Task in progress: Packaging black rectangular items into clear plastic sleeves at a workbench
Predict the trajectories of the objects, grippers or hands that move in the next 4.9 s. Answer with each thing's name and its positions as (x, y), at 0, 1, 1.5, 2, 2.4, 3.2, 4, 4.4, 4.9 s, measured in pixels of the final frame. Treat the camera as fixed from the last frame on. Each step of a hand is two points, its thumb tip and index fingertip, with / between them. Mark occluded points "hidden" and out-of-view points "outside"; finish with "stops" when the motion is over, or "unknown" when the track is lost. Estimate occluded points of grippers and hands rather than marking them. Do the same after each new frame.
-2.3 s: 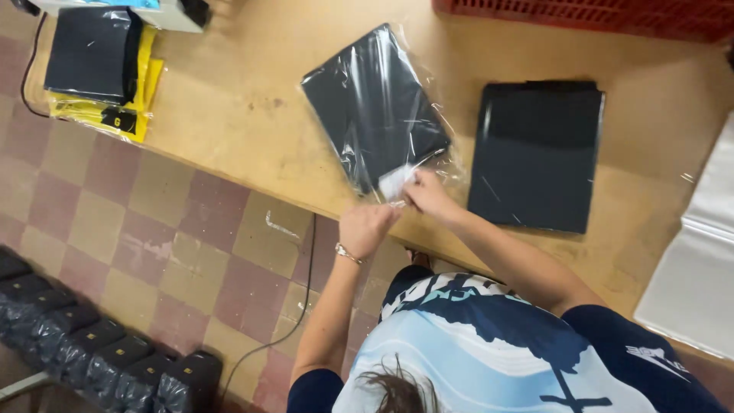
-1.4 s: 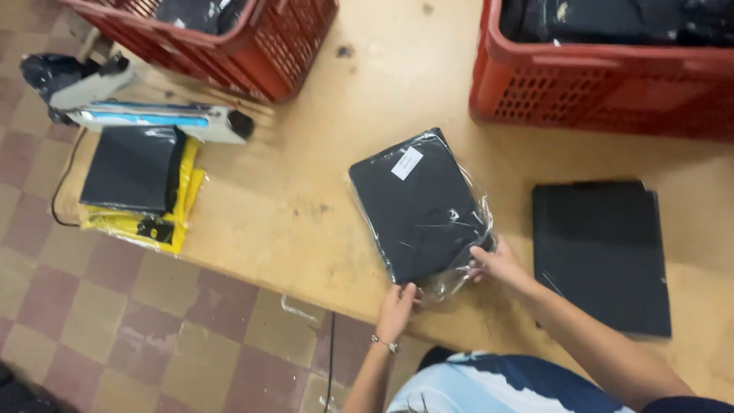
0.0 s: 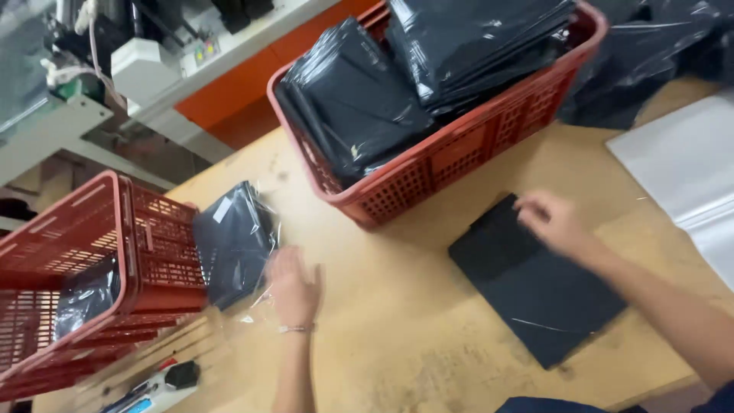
stack of folded black bags: (476, 40) outside (460, 217) (398, 330) (399, 337) (399, 342) (411, 337) (423, 353) (423, 353)
left hand: (318, 267)/(297, 248) (527, 2)/outside (477, 325)/(429, 335) outside outside outside/(398, 410) outside (525, 397)/(518, 378) (732, 297)/outside
right hand: (518, 213)/(515, 203) outside (517, 178)/(495, 138) (424, 309)/(429, 289) (477, 345)/(478, 335) (470, 330)/(479, 325) (489, 363)/(490, 341) outside/(731, 157) outside

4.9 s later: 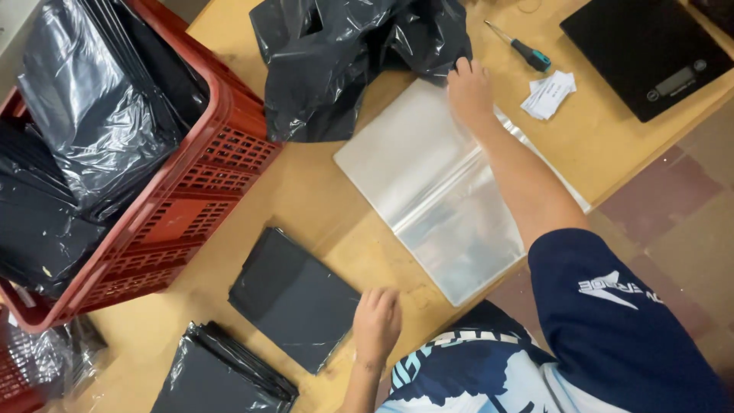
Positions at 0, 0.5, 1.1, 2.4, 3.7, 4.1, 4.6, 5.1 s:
clear plastic sleeve: (419, 161) (419, 161) (402, 156) outside (178, 409) (170, 404) outside outside
left hand: (393, 297)/(396, 298) (441, 245)/(431, 209) (418, 218)/(387, 184) outside outside outside outside outside
right hand: (451, 82)/(454, 80) (444, 82)/(445, 85) (431, 132)/(435, 125) outside outside outside (221, 361)/(221, 360) outside

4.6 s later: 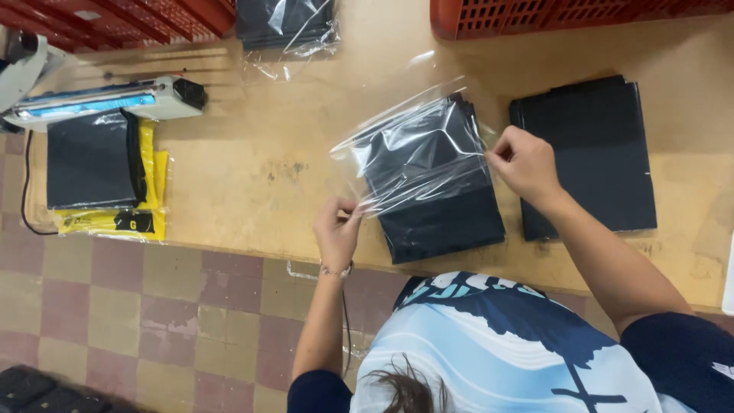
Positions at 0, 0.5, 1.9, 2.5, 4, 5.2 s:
stack of folded black bags: (430, 180) (430, 180) (434, 186) (439, 190) (449, 204) hidden
clear plastic sleeve: (411, 147) (405, 103) (404, 84) (403, 83) (445, 187) hidden
left hand: (362, 206)/(355, 209) (341, 163)/(324, 170) (366, 146)/(374, 153) (373, 145)/(364, 155) (348, 230)/(339, 247) unknown
right hand: (487, 156)/(498, 155) (484, 68)/(497, 69) (485, 117)/(479, 130) (473, 125)/(490, 128) (537, 188)/(540, 194) outside

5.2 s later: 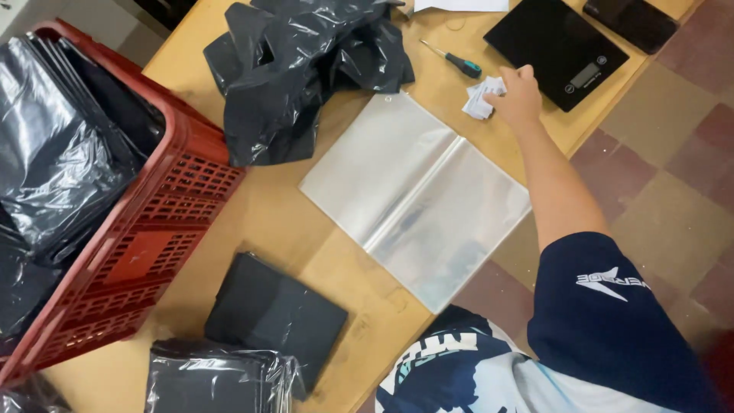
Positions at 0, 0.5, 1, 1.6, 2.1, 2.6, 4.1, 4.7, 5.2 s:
stack of folded black bags: hidden hidden hidden outside (213, 409) outside outside stops
stack of folded black bags: (57, 143) (57, 143) (57, 143) hidden hidden hidden (91, 171) stops
small white label: (491, 89) (495, 86) (479, 95) outside outside outside outside stops
right hand: (486, 97)/(500, 80) (494, 95)/(500, 80) (482, 106)/(484, 99) outside/(245, 395) (259, 383)/(263, 347) outside (93, 166)/(127, 144) (77, 159)/(103, 145) (64, 137)/(86, 155)

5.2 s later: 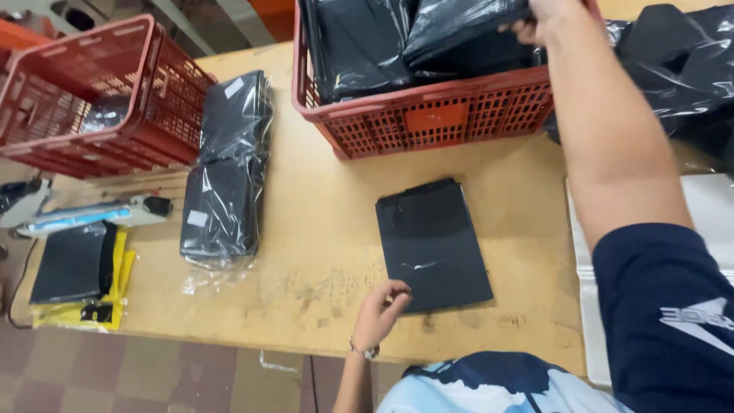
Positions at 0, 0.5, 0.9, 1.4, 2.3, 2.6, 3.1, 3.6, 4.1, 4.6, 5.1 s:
flat stack of folded black bags: (434, 245) (434, 245) (434, 245) (434, 245) (434, 245) (434, 245) (430, 250) (441, 280) (345, 273) (356, 271) (363, 268)
stack of folded black bags: (470, 25) (396, 168) (348, 262) (349, 264) (346, 259) (342, 264) (354, 268) (353, 269) (398, 302) hidden hidden
left hand: (406, 293)/(410, 291) (335, 266)/(400, 241) (312, 282)/(312, 274) (343, 338)/(331, 331) (339, 336)/(324, 330) (318, 308)/(322, 336) (360, 317)/(346, 306) (378, 309)/(375, 297) (321, 312)/(316, 308) (326, 313)/(315, 310) (374, 333)/(355, 309)

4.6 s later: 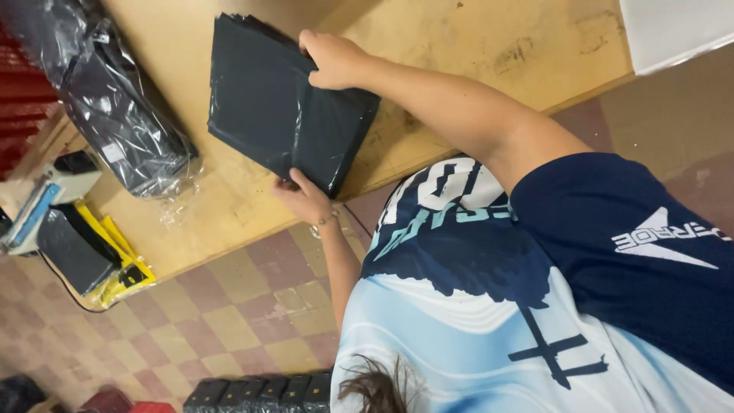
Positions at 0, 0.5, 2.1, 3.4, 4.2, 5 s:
flat stack of folded black bags: (289, 106) (287, 95) (315, 91) hidden hidden hidden
bundle of folded black bags: hidden hidden (242, 82) (344, 112) (334, 108) (334, 108)
left hand: (291, 173)/(283, 175) (349, 165)/(313, 151) (217, 154)/(226, 146) (311, 149)/(292, 154) (492, 26)/(461, 4) (424, 6)/(423, 5)
right hand: (316, 74)/(306, 54) (335, 90)/(350, 75) (215, 52)/(237, 24) outside outside unknown

